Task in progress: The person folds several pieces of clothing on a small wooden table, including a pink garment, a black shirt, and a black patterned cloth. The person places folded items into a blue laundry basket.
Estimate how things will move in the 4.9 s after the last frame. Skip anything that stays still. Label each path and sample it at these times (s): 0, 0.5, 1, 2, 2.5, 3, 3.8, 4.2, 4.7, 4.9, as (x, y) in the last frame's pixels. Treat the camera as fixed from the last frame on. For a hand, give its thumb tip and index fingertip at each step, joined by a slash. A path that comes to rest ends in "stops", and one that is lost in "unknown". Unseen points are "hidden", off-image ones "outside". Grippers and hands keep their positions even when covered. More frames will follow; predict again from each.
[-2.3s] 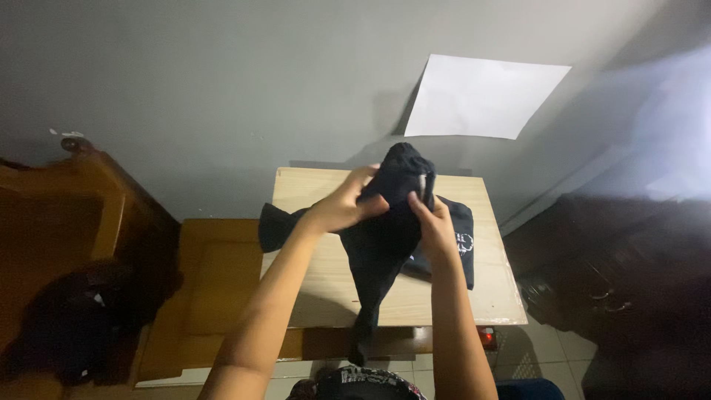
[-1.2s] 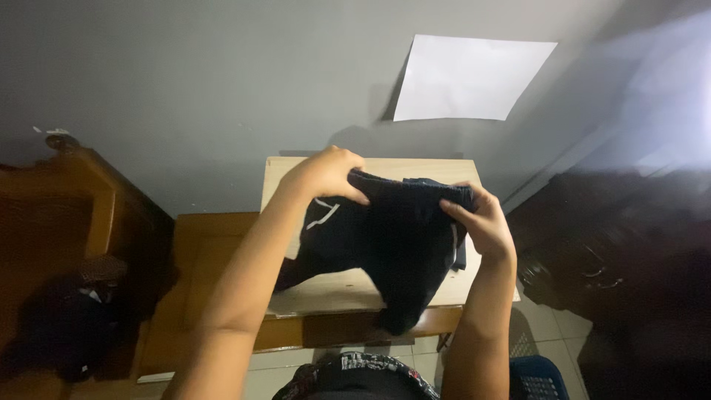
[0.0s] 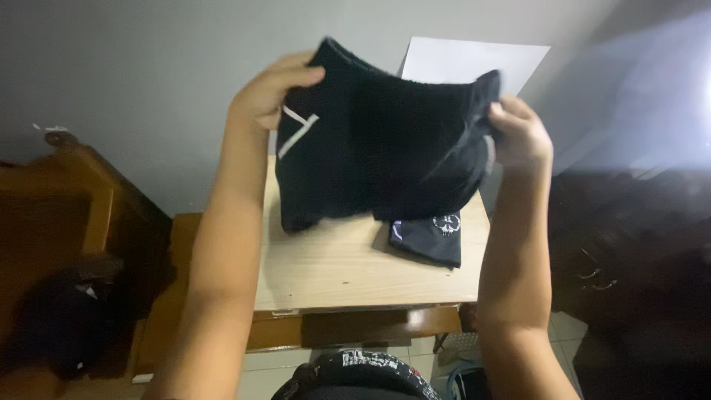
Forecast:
black pants with white pocket trim: (383, 156) (360, 115) (373, 152) (436, 172) (413, 226) (405, 234) (389, 229) (380, 231) (392, 232) (404, 231)
left hand: (326, 66)/(332, 71) (428, 87)/(410, 54) (395, 70)/(394, 49) (379, 207)/(382, 188) (343, 219)/(334, 225) (315, 235)/(305, 240) (281, 221)/(265, 220) (285, 237)/(274, 231) (318, 236)/(311, 227) (346, 241)/(345, 225)
right hand: (487, 96)/(473, 95) (432, 51)/(425, 39) (447, 115)/(426, 105) (527, 144)/(514, 131) (505, 209)/(495, 200) (490, 234)/(478, 227) (471, 245)/(469, 232) (457, 210)/(458, 198) (369, 218)/(347, 206) (387, 223)/(357, 209)

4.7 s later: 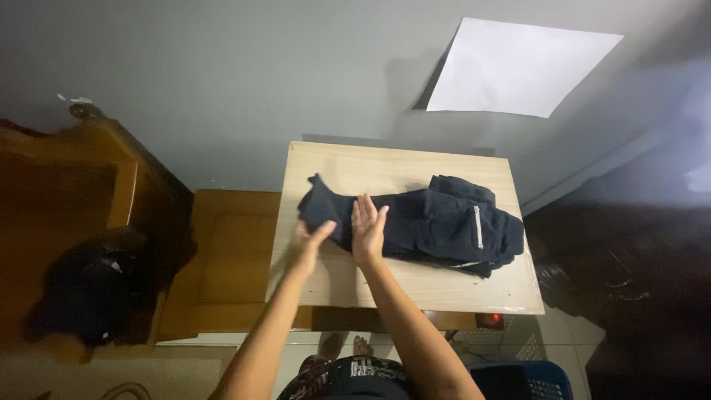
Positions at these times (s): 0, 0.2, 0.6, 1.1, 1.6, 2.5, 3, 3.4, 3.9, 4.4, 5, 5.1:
black pants with white pocket trim: (411, 224) (424, 224) (441, 222) (433, 223) (431, 221) (392, 216) (392, 214) (426, 231) (459, 216) (455, 217) (444, 217) (440, 219)
folded black shirt with white print: (461, 187) (461, 187) (461, 187) (461, 187) (461, 187) (461, 187) (461, 187) (461, 187) (461, 187) (444, 181) (428, 177) (426, 176)
left hand: (334, 225)/(326, 214) (362, 231)/(362, 214) (396, 257)/(402, 226) (437, 265)/(433, 223) (429, 275)/(429, 229) (350, 205)/(343, 211) (370, 201)/(357, 202) (400, 211)/(394, 194) (444, 198)/(430, 190) (446, 200)/(435, 173) (442, 199)/(414, 177) (438, 199)/(405, 191)
right hand: (387, 208)/(365, 193) (406, 214)/(375, 197) (411, 225)/(423, 206) (504, 237)/(501, 256) (487, 221)/(518, 219) (370, 243)/(371, 206) (363, 247)/(377, 206) (455, 221)/(451, 209) (482, 218)/(480, 205) (470, 201)/(490, 184) (454, 201)/(491, 200) (453, 203)/(488, 212)

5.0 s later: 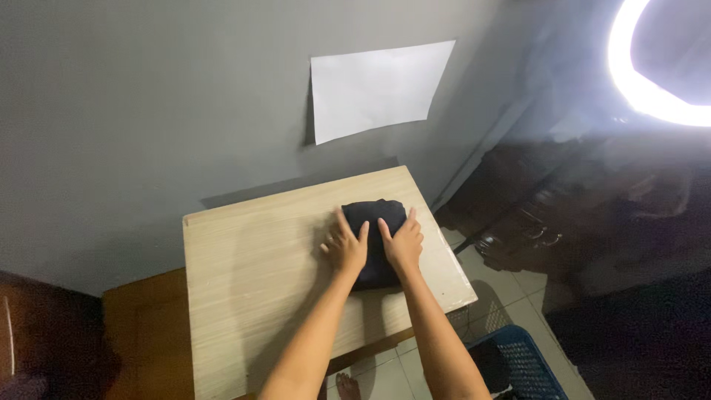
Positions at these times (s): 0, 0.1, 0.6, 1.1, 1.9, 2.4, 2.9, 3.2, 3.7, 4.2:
black pants with white pocket trim: (374, 242) (372, 245) (389, 275) outside outside outside (474, 385) (469, 387) (489, 384) (489, 384)
folded black shirt with white print: (340, 215) (338, 215) (366, 234) (521, 361) outside hidden hidden hidden hidden hidden
left hand: (366, 226)/(335, 211) (363, 226)/(331, 225) (379, 250)/(368, 255) (505, 382)/(493, 355) outside (483, 389)/(476, 373) outside/(476, 386) outside/(463, 390) (488, 371)/(486, 367) (539, 326)/(546, 333)
right hand: (379, 224)/(413, 213) (379, 226)/(415, 224) (412, 270)/(408, 265) outside outside outside outside/(474, 384) outside/(468, 391) outside outside

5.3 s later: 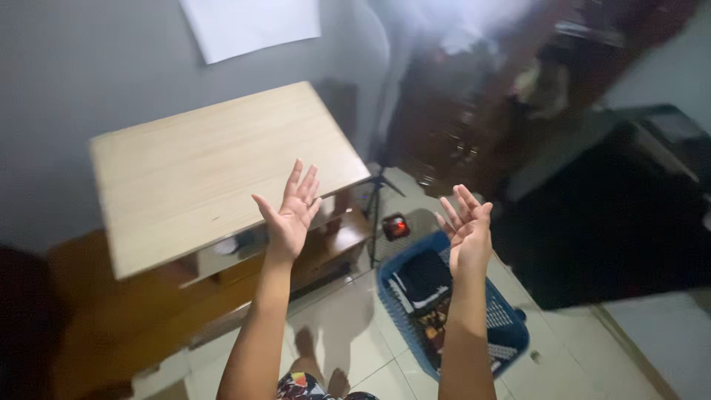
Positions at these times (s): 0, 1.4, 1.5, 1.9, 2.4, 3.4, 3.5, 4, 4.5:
black garment with gold patterned hem: hidden outside outside (0, 290) (14, 279) (72, 224) (102, 211) (169, 179) (214, 180)
left hand: (249, 195)/(299, 158) outside outside (23, 319)/(17, 281) (5, 266)/(5, 257) (87, 172)/(112, 164) (120, 153)/(139, 153) (200, 104)/(201, 69) (251, 118)/(253, 103)
right hand: (491, 205)/(463, 187) (4, 256)/(5, 255) outside/(3, 259) (37, 265)/(44, 265) (60, 251)/(78, 247) (160, 197)/(184, 185) (184, 189)/(209, 177) (270, 156)/(286, 141) (302, 164)/(334, 130)

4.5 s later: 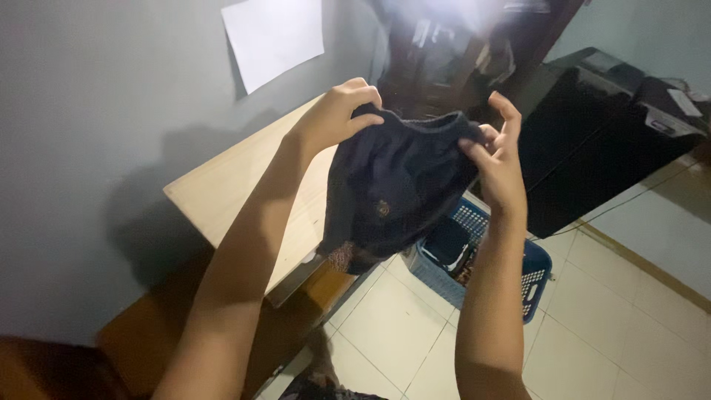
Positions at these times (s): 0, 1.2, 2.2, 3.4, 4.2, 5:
black garment with gold patterned hem: (394, 183) (308, 68) (272, 202) (261, 225) (230, 199) (238, 178)
left hand: (383, 122)/(379, 108) outside (216, 254)/(181, 253) (161, 252)/(158, 253) (151, 148)/(163, 130) (191, 118)/(185, 98)
right hand: (460, 145)/(486, 104) (402, 83)/(383, 38) (315, 205)/(322, 182) (258, 197)/(247, 172) (248, 168)/(240, 125) (239, 89)/(221, 61)

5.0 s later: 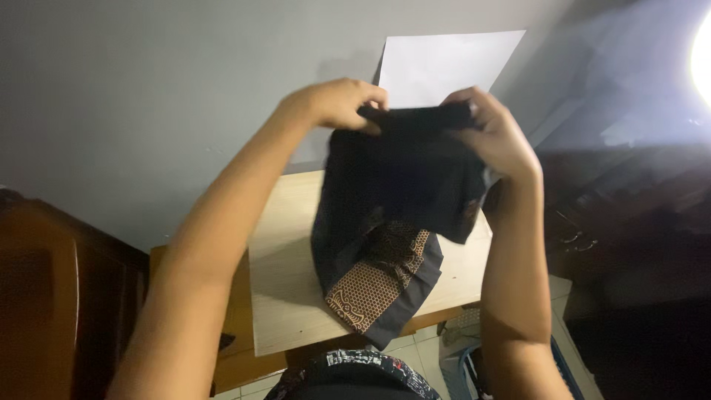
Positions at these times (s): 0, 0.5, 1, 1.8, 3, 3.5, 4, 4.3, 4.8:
black garment with gold patterned hem: (394, 211) (418, 114) (415, 112) (413, 131) (385, 131) (390, 215) (384, 250) (378, 249) (374, 248)
left hand: (379, 131)/(382, 110) (369, 5)/(364, 0) outside outside unknown
right hand: (445, 132)/(442, 98) (545, 41)/(561, 1) (515, 75)/(542, 43) (532, 12)/(522, 8) (415, 217)/(404, 204) (485, 211)/(484, 205) (409, 251)/(425, 229) (401, 251)/(408, 228) (460, 213)/(467, 213)

